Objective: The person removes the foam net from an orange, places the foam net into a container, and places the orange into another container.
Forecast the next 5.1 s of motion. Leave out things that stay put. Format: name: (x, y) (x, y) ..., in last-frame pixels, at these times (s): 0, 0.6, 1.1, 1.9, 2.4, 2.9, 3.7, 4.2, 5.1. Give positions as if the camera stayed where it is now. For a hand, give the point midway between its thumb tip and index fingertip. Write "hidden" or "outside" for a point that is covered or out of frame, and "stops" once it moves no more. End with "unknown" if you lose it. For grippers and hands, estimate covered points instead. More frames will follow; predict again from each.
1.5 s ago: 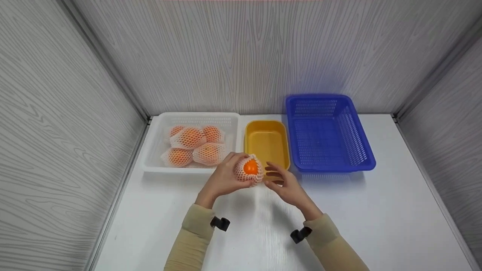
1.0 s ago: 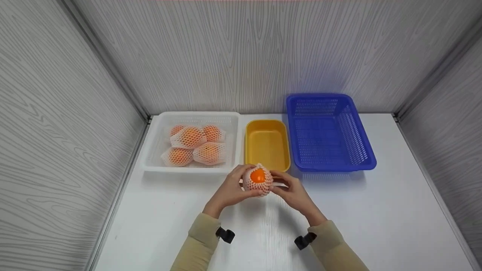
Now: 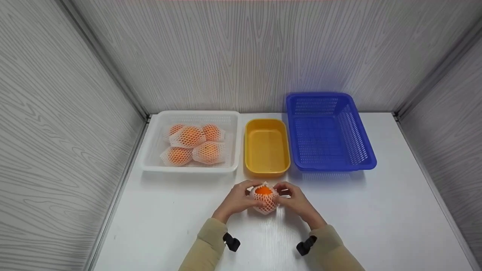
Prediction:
left hand: (262, 189) (260, 191) (259, 189) (257, 191) (257, 188) (260, 189) (254, 189) (251, 188) (254, 191)

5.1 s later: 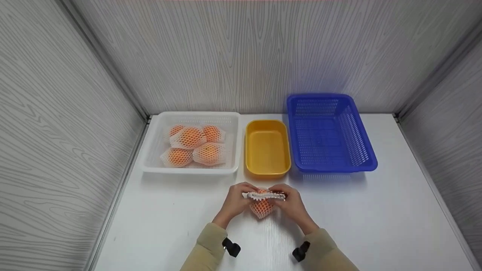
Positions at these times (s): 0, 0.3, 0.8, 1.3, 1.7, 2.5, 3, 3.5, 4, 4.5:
orange: (262, 204) (262, 206) (265, 204) (266, 203) (267, 203) (271, 206) (272, 208) stops
white foam net: (262, 202) (263, 203) (265, 202) (266, 200) (267, 198) (265, 188) (263, 182) (267, 163) (265, 154) (268, 154)
left hand: (255, 192) (255, 191) (260, 194) (256, 192) (260, 189) (257, 184) (257, 175) (257, 155) (256, 145) (262, 149)
right hand: (265, 191) (265, 194) (271, 190) (267, 191) (268, 190) (267, 193) (267, 200) (270, 203) stops

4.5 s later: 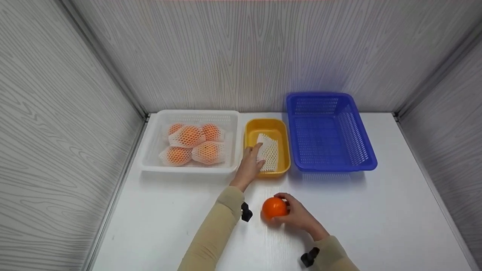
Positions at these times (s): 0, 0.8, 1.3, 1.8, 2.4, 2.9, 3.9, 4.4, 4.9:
orange: (274, 209) (274, 209) (280, 202) (291, 186) (306, 162) (316, 148) (329, 131) (334, 127) (336, 135)
left hand: (261, 148) (263, 167) (264, 163) (267, 169) (277, 176) (287, 176) (296, 171) stops
right hand: (270, 203) (271, 203) (276, 195) (288, 177) (304, 154) (313, 138) (326, 121) (333, 117) (332, 122)

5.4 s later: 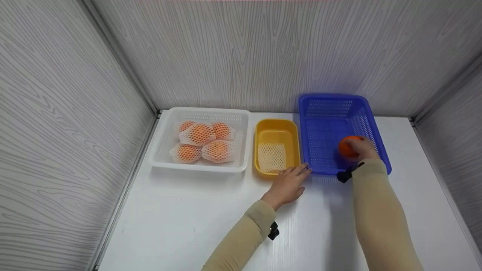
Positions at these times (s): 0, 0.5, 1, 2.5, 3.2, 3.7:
orange: (350, 148) (350, 153) (315, 118) stops
left hand: (304, 175) (304, 176) (302, 174) (226, 148) (204, 130) unknown
right hand: (347, 136) (346, 143) (351, 128) (293, 144) (265, 157) unknown

